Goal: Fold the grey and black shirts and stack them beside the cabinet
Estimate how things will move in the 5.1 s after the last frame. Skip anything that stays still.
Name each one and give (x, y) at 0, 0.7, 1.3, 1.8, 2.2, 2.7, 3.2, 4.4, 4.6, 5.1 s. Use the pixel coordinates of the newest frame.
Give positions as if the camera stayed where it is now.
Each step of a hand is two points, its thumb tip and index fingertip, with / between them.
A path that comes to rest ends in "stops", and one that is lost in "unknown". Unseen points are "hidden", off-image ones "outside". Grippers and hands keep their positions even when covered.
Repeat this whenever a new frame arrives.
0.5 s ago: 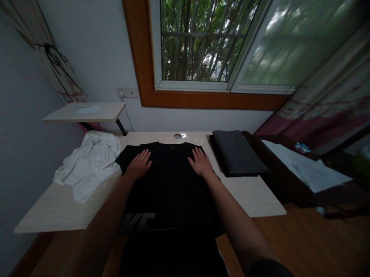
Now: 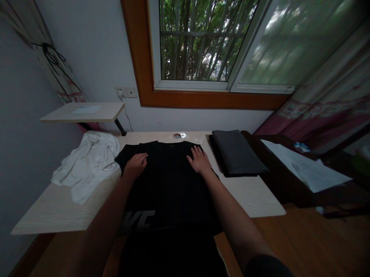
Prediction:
left hand: (145, 159)/(149, 155) (122, 160)/(118, 151) (134, 162)/(136, 155) (133, 179)/(139, 165) (125, 176)/(130, 165) (125, 175)/(130, 169) (123, 176)/(129, 172) (129, 169)/(132, 170) (135, 159)/(138, 158) (145, 150)/(143, 150)

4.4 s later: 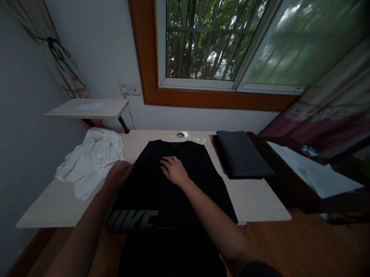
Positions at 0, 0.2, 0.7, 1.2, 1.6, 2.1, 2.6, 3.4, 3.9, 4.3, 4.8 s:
black Nike T-shirt: (173, 191) (173, 191) (173, 191) (173, 191) (173, 191) (173, 192) (174, 191) (171, 190) (172, 187) (172, 182) (172, 178)
left hand: (132, 167)/(134, 169) (138, 158)/(141, 156) (147, 149)/(146, 149) (142, 146)/(143, 145) (152, 154)/(153, 147) (151, 154)/(152, 148) (156, 161)/(155, 152) (153, 159)/(153, 150) (153, 157)/(153, 148) (154, 152)/(154, 144) (155, 149)/(154, 141)
right hand: (163, 168)/(160, 162) (163, 168)/(161, 161) (163, 168)/(160, 161) (161, 169)/(158, 162) (161, 169)/(159, 163) (163, 168)/(160, 160) (165, 166)/(164, 158) (191, 160)/(193, 152) (190, 156)/(193, 149) (189, 151)/(193, 145) unknown

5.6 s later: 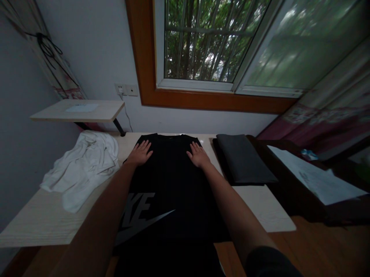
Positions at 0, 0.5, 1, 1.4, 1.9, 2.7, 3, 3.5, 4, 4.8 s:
black Nike T-shirt: (171, 183) (170, 185) (170, 192) (169, 198) (168, 199) (169, 185) (169, 179) stops
right hand: (188, 152)/(191, 145) (194, 163)/(194, 153) (202, 177)/(198, 166) (206, 190)/(201, 177) (205, 191)/(201, 176) (201, 171)/(198, 160) (199, 164)/(197, 154) (198, 160)/(197, 152) (199, 162)/(198, 154) (199, 167)/(200, 157)

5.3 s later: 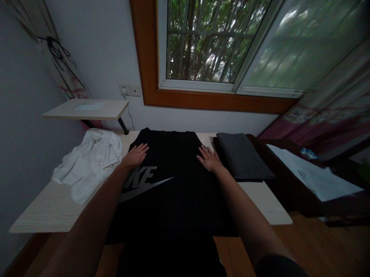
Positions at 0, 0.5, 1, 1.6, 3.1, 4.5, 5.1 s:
left hand: (145, 155)/(149, 148) (146, 154)/(149, 147) (138, 164)/(143, 157) (132, 169)/(138, 162) (136, 167)/(139, 159) (133, 171)/(136, 163) (133, 171)/(136, 163)

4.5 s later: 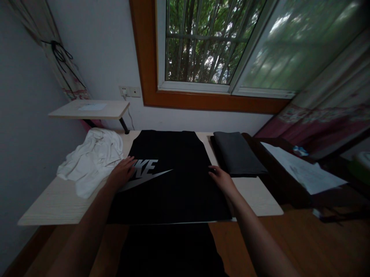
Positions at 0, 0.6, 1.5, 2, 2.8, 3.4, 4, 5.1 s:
black Nike T-shirt: (170, 168) (170, 169) (163, 169) (158, 170) (164, 172) (164, 174) (165, 175) (154, 170)
left hand: (134, 168)/(137, 161) (134, 168)/(137, 161) (133, 169)/(137, 167) (133, 169)/(136, 167) (140, 169)/(144, 167) (142, 169)/(140, 171) (158, 175)/(157, 177) (140, 189)/(135, 189)
right hand: (210, 172)/(208, 167) (212, 173)/(214, 164) (191, 161)/(188, 153) (172, 167)/(168, 165) (189, 179)/(185, 180) (195, 172)/(192, 170) (200, 154)/(197, 151) (171, 123)/(172, 126)

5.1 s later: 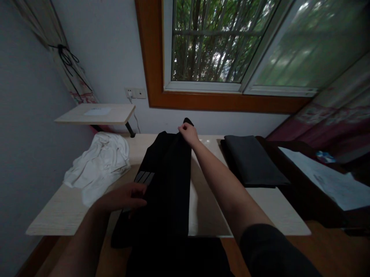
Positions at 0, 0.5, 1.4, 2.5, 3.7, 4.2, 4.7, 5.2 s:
black Nike T-shirt: (162, 180) (160, 181) (185, 182) (185, 181) (177, 182) (181, 183) (181, 183) (181, 176)
left hand: (148, 205)/(142, 203) (138, 177)/(137, 180) (160, 160)/(161, 159) (166, 153)/(163, 153) (158, 148)/(158, 144) (163, 163)/(164, 163) (157, 186)/(163, 177) (159, 166)/(164, 160)
right hand: (179, 128)/(180, 130) (175, 157)/(173, 155) (200, 170)/(194, 166) (173, 206)/(170, 206) (186, 173)/(183, 165) (192, 172)/(189, 163) (202, 186)/(197, 177) (198, 168)/(195, 161)

